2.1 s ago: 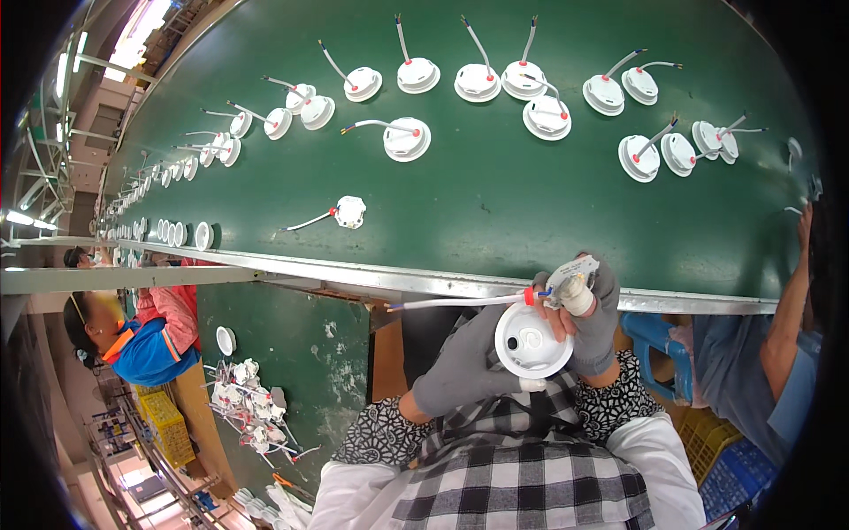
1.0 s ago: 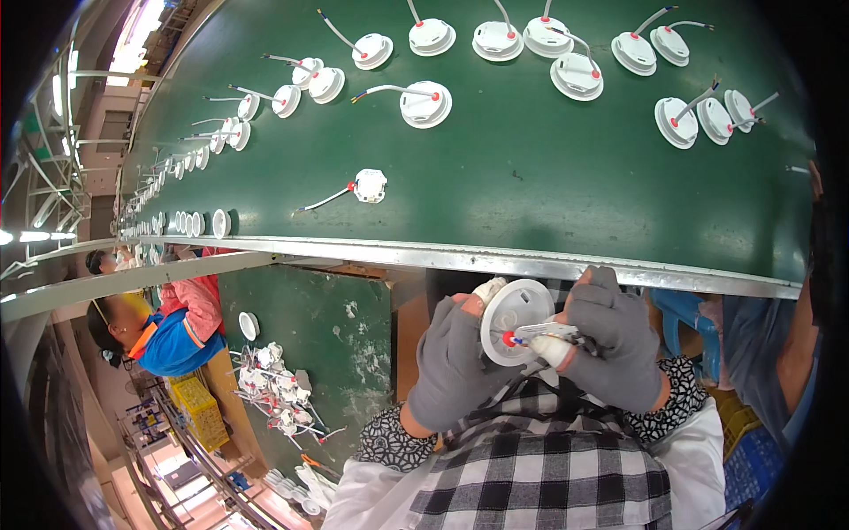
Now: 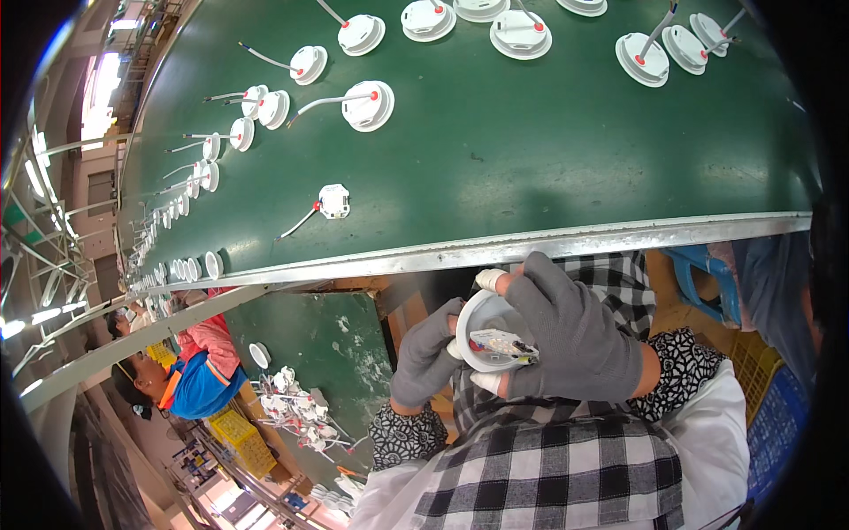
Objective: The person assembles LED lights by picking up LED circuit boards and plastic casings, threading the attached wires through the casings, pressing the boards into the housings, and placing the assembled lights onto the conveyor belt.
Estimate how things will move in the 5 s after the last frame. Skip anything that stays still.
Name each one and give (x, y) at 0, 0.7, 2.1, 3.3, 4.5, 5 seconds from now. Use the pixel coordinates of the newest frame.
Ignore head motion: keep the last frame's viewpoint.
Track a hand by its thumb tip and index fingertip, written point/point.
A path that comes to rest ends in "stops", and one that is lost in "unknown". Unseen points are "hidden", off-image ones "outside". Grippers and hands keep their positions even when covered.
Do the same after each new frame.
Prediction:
white round plastic casing: (494, 331) (506, 336) (538, 366) (523, 385) (510, 375) (521, 375)
LED circuit board with wire: (503, 344) (531, 337) hidden (523, 387) (512, 374) (519, 374)
left hand: (474, 343)/(475, 323) (490, 371)/(492, 354) (528, 393)/(506, 342) (546, 433)/(527, 348) (503, 375)/(513, 341) (534, 413)/(524, 338)
right hand: (490, 391)/(494, 279) (536, 394)/(525, 283) (518, 400)/(534, 319) (564, 404)/(544, 398) (535, 393)/(528, 359) (520, 381)/(515, 367)

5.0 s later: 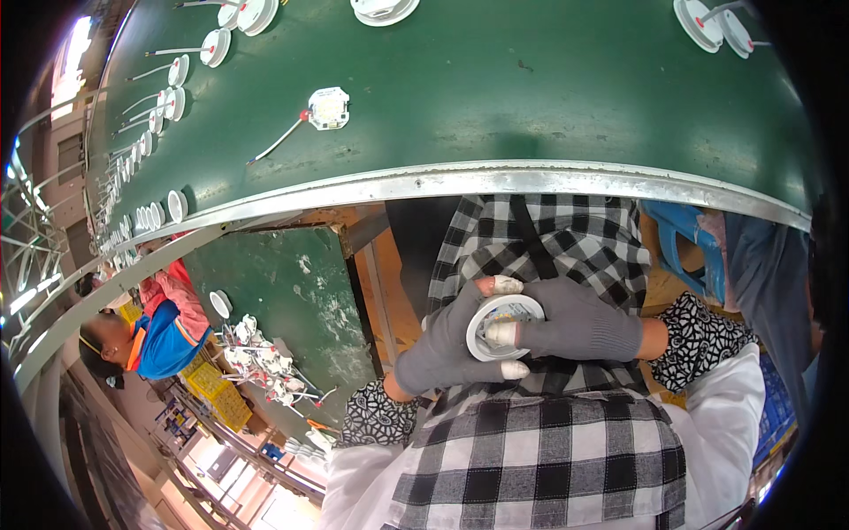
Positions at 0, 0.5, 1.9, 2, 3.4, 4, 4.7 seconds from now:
white round plastic casing: (505, 329) (503, 318) (502, 327) (502, 325) (495, 310) (502, 310) hidden
LED circuit board with wire: (503, 327) (500, 317) (495, 331) (495, 328) (491, 308) (497, 310) hidden
left hand: (520, 373)/(509, 285) (524, 360)/(507, 275) (535, 362)/(484, 285) (535, 362)/(485, 285) (523, 352)/(487, 269) (531, 353)/(490, 272) (342, 122)/(330, 106)
right hand: (505, 336)/(497, 318) (501, 324)/(501, 308) (504, 314)/(494, 293) (503, 313)/(494, 293) (506, 322)/(501, 293) (509, 309)/(499, 285) outside

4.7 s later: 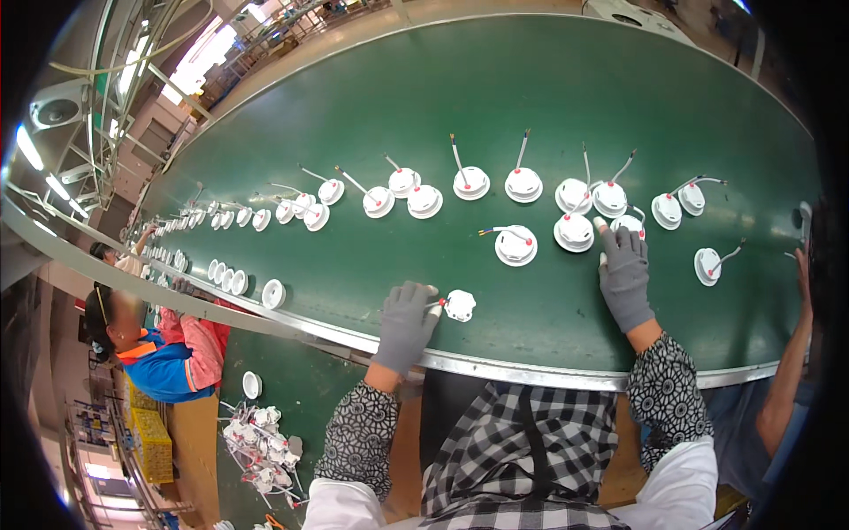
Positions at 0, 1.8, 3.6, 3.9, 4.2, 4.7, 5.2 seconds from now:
LED circuit board with wire: (459, 306) (553, 383) (535, 345) (599, 369) (582, 405) (539, 434) (482, 420)
white round plastic casing: (273, 294) (273, 294) (526, 405) (475, 398) (465, 406) (473, 410) (479, 414)
left hand: (432, 310)/(430, 297) (467, 417)/(459, 430) (524, 441)/(513, 374) (498, 430)/(463, 376) (486, 434)/(449, 382) (487, 433)/(457, 385) (488, 444)/(460, 390)
right hand: (606, 258)/(598, 233) (567, 372)/(560, 373) (531, 353)/(522, 355) (615, 371)/(607, 368) (580, 415)/(583, 404) (534, 451)/(527, 439) (486, 445)/(490, 420)

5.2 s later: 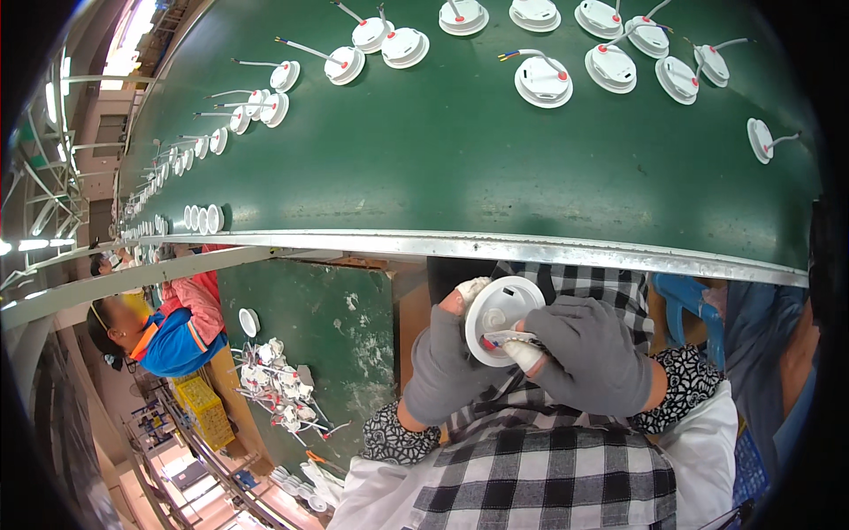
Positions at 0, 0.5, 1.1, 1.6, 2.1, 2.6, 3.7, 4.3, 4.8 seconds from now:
LED circuit board with wire: (511, 338) (523, 343) (519, 355) (560, 344) hidden hidden (532, 404) (525, 388) (514, 379)
white round plastic casing: (504, 321) (524, 325) (524, 337) (536, 338) (564, 413) (555, 399) (533, 402) (528, 385) (517, 378)
left hand: (520, 355)/(473, 290) (490, 349)/(476, 292) (481, 358)/(487, 337) (509, 372)/(514, 350) (502, 394)/(502, 430) (515, 403)/(505, 375) (549, 450)/(531, 365) (547, 429)/(520, 348) (506, 374)/(516, 339)
right hand: (519, 367)/(521, 330) (515, 378)/(527, 275) (514, 387)/(537, 292) (556, 400)/(550, 291) (555, 446)/(547, 393) (546, 437)/(545, 382) (566, 429)/(556, 414) (562, 412)/(549, 397) (542, 384)/(539, 332)

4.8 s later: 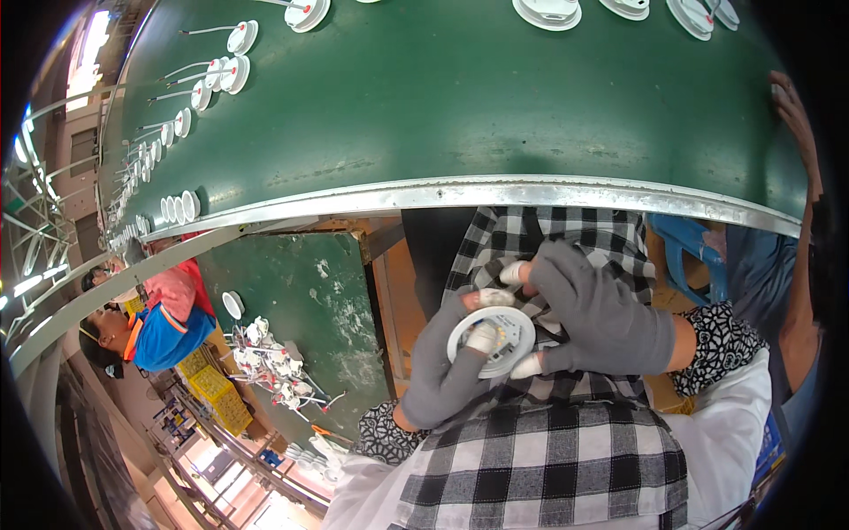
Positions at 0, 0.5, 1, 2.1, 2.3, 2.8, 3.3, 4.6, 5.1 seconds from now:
LED circuit board with wire: (492, 339) (499, 334) (488, 322) (497, 323) (506, 313) hidden hidden hidden hidden
white round plastic casing: (491, 342) (499, 334) (488, 322) (496, 323) (505, 313) (526, 131) (485, 18) (495, 16) (495, 16)
white round plastic casing: (233, 305) (233, 305) (233, 305) (233, 305) (233, 305) (233, 305) (231, 305) (263, 311) (263, 311)
bunch of wired LED boards: hidden hidden hidden hidden hidden hidden hidden (245, 314) (271, 347)
left hand: (483, 335)/(491, 293) (516, 375)/(502, 293) (528, 360)/(484, 281) (531, 361)/(497, 282) (538, 353)/(505, 275) (432, 257)/(369, 232) (239, 310)/(209, 311) (242, 316)/(238, 311) (298, 353)/(261, 334)
right hand: (524, 345)/(514, 285) (517, 332)/(499, 307) (506, 324)/(495, 304) (509, 322)/(492, 297) (502, 319)/(496, 290) (563, 147)/(536, 117) (502, 51)/(456, 16) (509, 226)/(496, 211) (484, 245)/(473, 232)

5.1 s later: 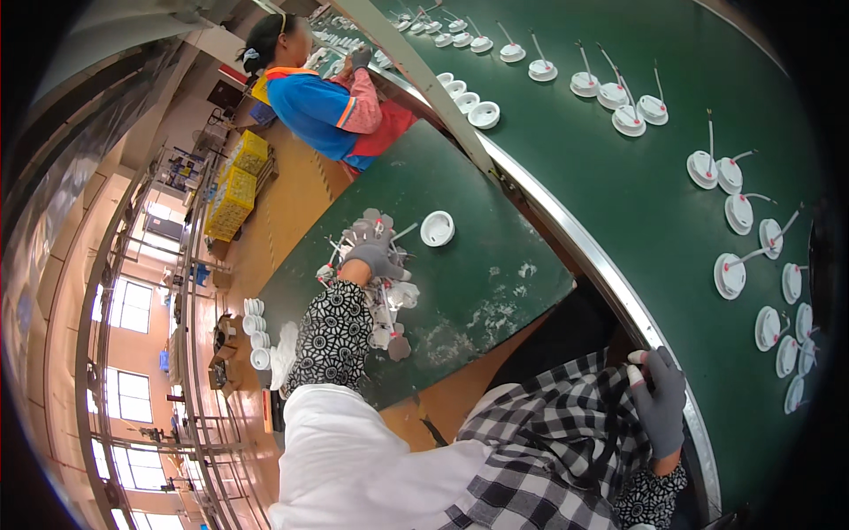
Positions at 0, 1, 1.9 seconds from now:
bunch of wired LED boards: (386, 246) (316, 213) (490, 67)
left hand: (399, 276)/(389, 230) (307, 225)/(306, 214) (492, 44)/(517, 15)
right hand: (635, 374)/(638, 362) (633, 379)/(634, 372) (631, 393)/(632, 388)

